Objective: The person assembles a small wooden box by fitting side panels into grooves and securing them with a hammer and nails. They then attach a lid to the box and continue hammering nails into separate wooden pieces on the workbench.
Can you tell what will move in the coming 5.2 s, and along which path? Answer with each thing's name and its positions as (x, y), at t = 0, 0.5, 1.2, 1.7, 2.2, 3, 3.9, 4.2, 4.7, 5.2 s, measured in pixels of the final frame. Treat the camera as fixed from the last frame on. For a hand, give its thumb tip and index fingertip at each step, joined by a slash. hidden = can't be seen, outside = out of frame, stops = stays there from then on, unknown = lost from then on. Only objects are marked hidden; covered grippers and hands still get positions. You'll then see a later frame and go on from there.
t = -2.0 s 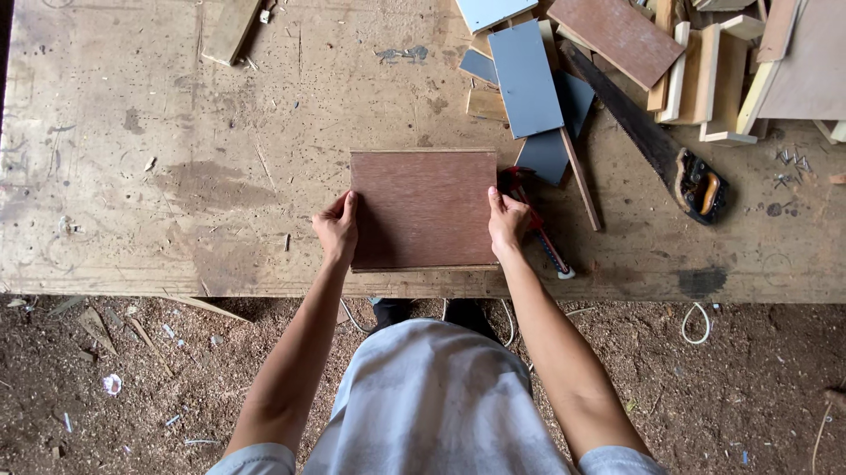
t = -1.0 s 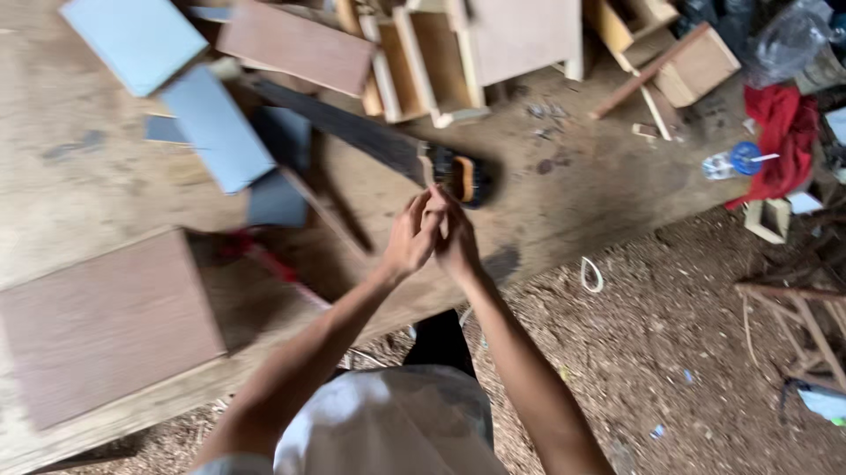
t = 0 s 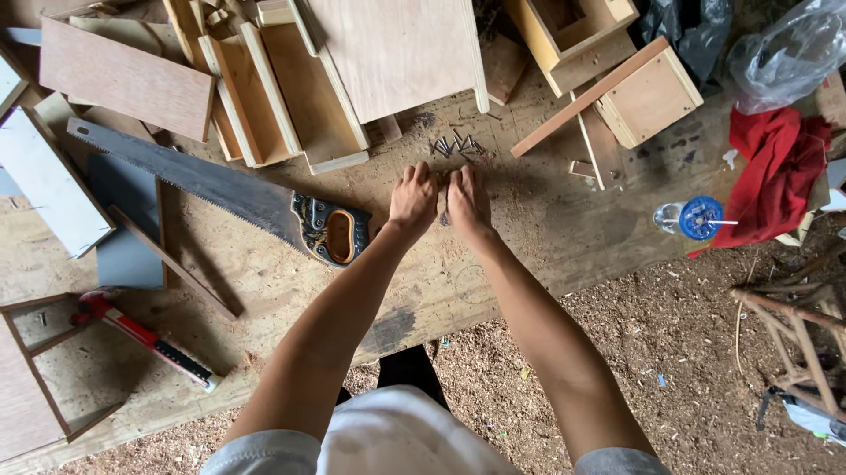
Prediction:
three-sided plywood box with blue-grey lining: (37, 373) (37, 373) (37, 373) (37, 373) (37, 373) (37, 373) outside outside outside outside
small bunch of nails: (443, 182) (420, 219) (294, 303) (274, 320) (256, 340) (223, 378) stops
left hand: (430, 190)/(428, 180) (392, 222)/(387, 222) (297, 303)/(297, 303) (294, 302)/(294, 303) (235, 329)/(238, 321) outside outside outside outside outside
right hand: (457, 191)/(460, 169) (425, 211)/(429, 211) (328, 277)/(327, 280) (298, 302)/(286, 297) (251, 313)/(249, 312) (126, 360)/(148, 377) (100, 346)/(119, 331) outside (5, 405)/outside outside

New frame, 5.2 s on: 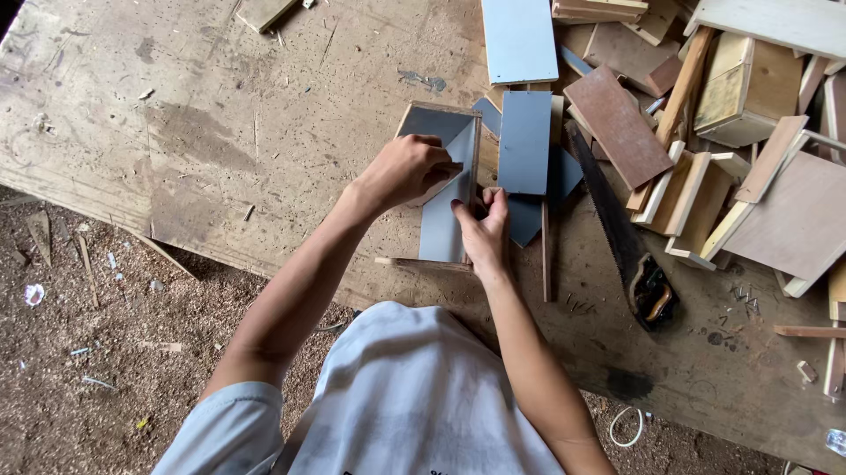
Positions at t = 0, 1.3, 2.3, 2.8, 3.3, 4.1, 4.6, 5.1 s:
three-sided plywood box with blue-grey lining: (443, 195) (439, 188) (437, 192) (482, 208) (448, 216) (421, 210) (424, 199) (424, 199)
brown plywood divider panel: (434, 178) (422, 173) (419, 177) (332, 156) (330, 141) stops
left hand: (454, 173)/(451, 166) (427, 171)/(428, 159) (431, 184)/(432, 174) (300, 133)/(292, 125) (335, 204)/(340, 208) (351, 213)/(349, 232) (377, 198)/(378, 196) (508, 231)/(512, 227)
right hand: (456, 205)/(479, 201) (464, 174)/(491, 171) (443, 197)/(472, 186) (532, 210)/(535, 192) (501, 226)/(497, 221) (476, 232)/(498, 225) (506, 228)/(497, 236) (532, 252)/(529, 248)

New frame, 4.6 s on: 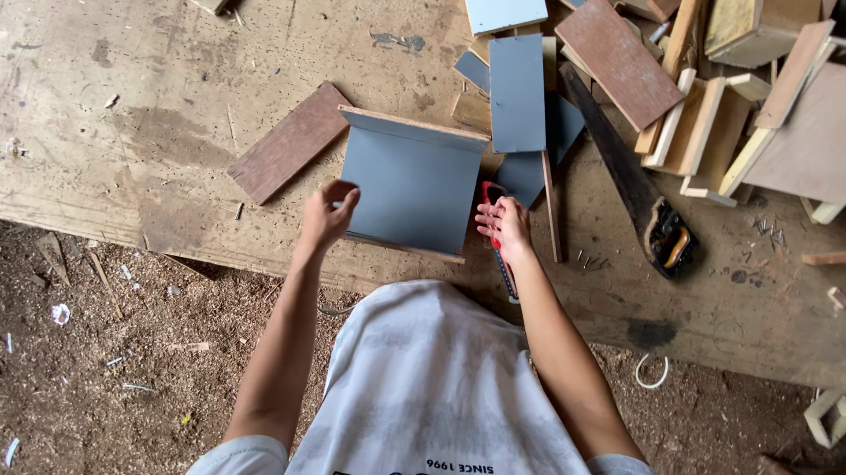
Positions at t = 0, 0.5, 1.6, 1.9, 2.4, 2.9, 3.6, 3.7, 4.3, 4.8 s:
three-sided plywood box with blue-grey lining: (410, 185) (410, 185) (401, 181) (394, 179) (352, 165) (342, 165) stops
red claw hammer: (500, 244) (500, 244) (500, 244) (500, 244) (500, 244) (532, 199) (590, 150) (595, 148) (680, 96) (676, 114)
blue-grey panel with nails: (517, 94) (517, 94) (517, 94) (517, 94) (517, 94) (517, 94) (487, 96) (490, 95) (461, 84) (449, 81)
thin plywood panel with blue-grey side: (551, 207) (551, 207) (551, 207) (551, 207) (551, 207) (551, 207) (529, 169) (535, 161) (617, 111) (614, 123)
left hand: (357, 191)/(359, 188) (499, 208)/(503, 202) (478, 230)/(464, 208) (466, 228)/(458, 210) (401, 209)/(401, 207) (467, 184)/(468, 180) (452, 135)/(452, 138) (458, 129)/(459, 133) (435, 126)/(442, 131) (431, 129)/(439, 134)
right hand: (503, 198)/(495, 206) (536, 217)/(532, 213) (505, 217)/(507, 210) (476, 179)/(487, 157) (470, 182)/(470, 183) (487, 247)/(494, 248) (515, 203)/(529, 208) (523, 206)/(534, 212) (593, 162)/(603, 166) (601, 170)/(607, 175)

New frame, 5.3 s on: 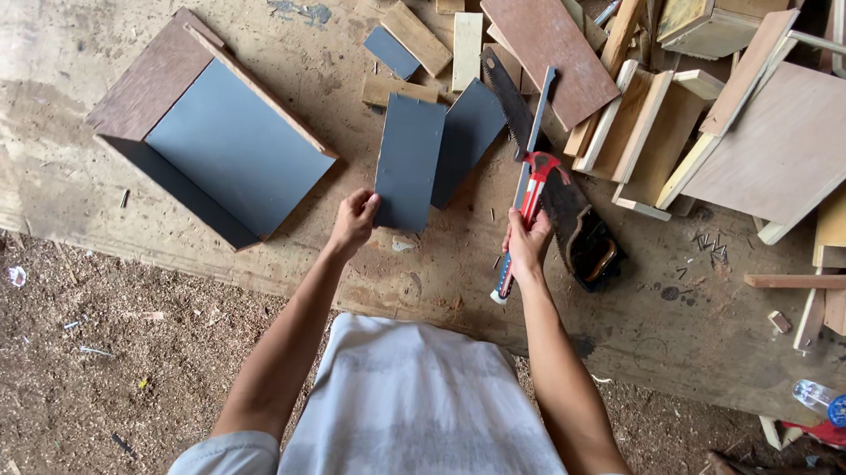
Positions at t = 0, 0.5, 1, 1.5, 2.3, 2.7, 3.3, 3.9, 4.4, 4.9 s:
red claw hammer: (525, 218) (525, 246) (501, 221) (454, 237) (420, 276) (383, 293) (410, 292) (504, 255) (495, 250) (490, 273)
blue-grey panel with nails: (408, 162) (382, 205) (379, 240) (379, 240) (379, 240) (379, 240) (379, 240) (379, 240) (379, 223) (362, 234)
panel with one brown and one blue-grey face: (550, 55) (550, 55) (550, 55) (550, 55) (521, 142) (442, 233) (433, 224) (433, 224) (433, 218) (432, 247)
left hand: (376, 198)/(383, 204) (353, 233)/(354, 235) (486, 255)/(480, 232) (449, 253)/(452, 241) (423, 287)/(420, 272) (395, 294)/(389, 284) (424, 289)/(416, 274) (423, 254)/(379, 234) (418, 254)/(344, 216) (382, 269)/(332, 235)
right hand: (512, 207)/(516, 215) (507, 235)/(510, 239) (484, 223)/(483, 224) (524, 179)/(524, 177) (552, 181)/(553, 176) (466, 277)/(449, 273) (446, 290)/(430, 274) (487, 242)/(494, 233) (470, 244)/(486, 232) (468, 269)/(480, 255)

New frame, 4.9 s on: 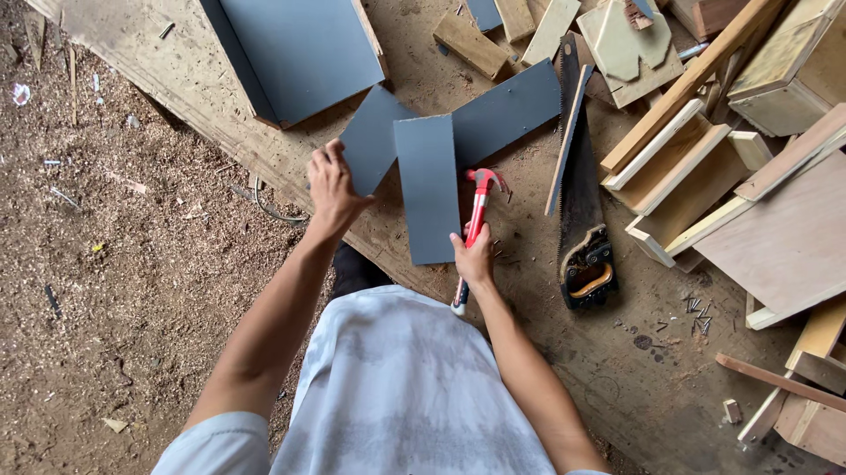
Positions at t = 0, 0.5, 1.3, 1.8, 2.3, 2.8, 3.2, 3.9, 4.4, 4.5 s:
red claw hammer: (473, 232) (471, 231) (443, 228) (437, 230) (453, 217) (455, 215) (443, 209) (433, 200) (413, 196) (425, 197)
blue-grey panel with nails: (368, 142) (334, 161) (313, 143) (368, 138) (353, 136) (343, 154) stops
panel with one brown and one blue-grey face: (428, 189) (418, 188) (394, 165) (372, 224) stops
left hand: (372, 200)/(337, 143) (341, 224)/(293, 174) (334, 211)/(275, 171) (367, 194)/(340, 147) (410, 153)/(405, 123) (395, 157)/(387, 129) (395, 162)/(389, 134) (398, 168)/(399, 134) stops
right hand: (452, 234)/(469, 225) (449, 230)/(466, 224) (424, 228)/(436, 224) (427, 226)/(432, 222) (440, 211)/(441, 210) (443, 209)/(442, 208) (443, 200)/(433, 202) (439, 190)/(426, 197) (421, 184)/(409, 193) (426, 184)/(414, 192)

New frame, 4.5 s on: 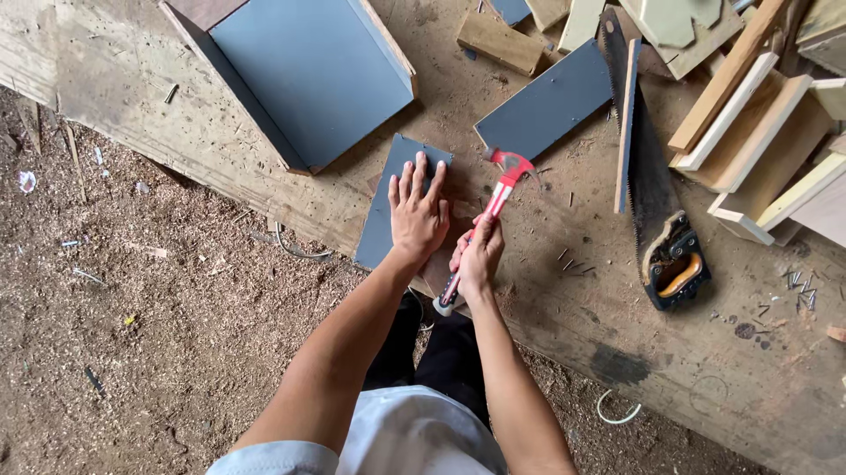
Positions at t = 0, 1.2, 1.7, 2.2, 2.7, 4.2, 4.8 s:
red claw hammer: (484, 224) (480, 208) (477, 207) (481, 210) (464, 208) (472, 221) (494, 227)
right hand: (484, 212)/(469, 221) (472, 211)/(476, 215) (476, 210)/(477, 215) (470, 211)/(472, 216) (465, 210)/(466, 215) (473, 210)/(458, 216) (487, 227)/(483, 237)

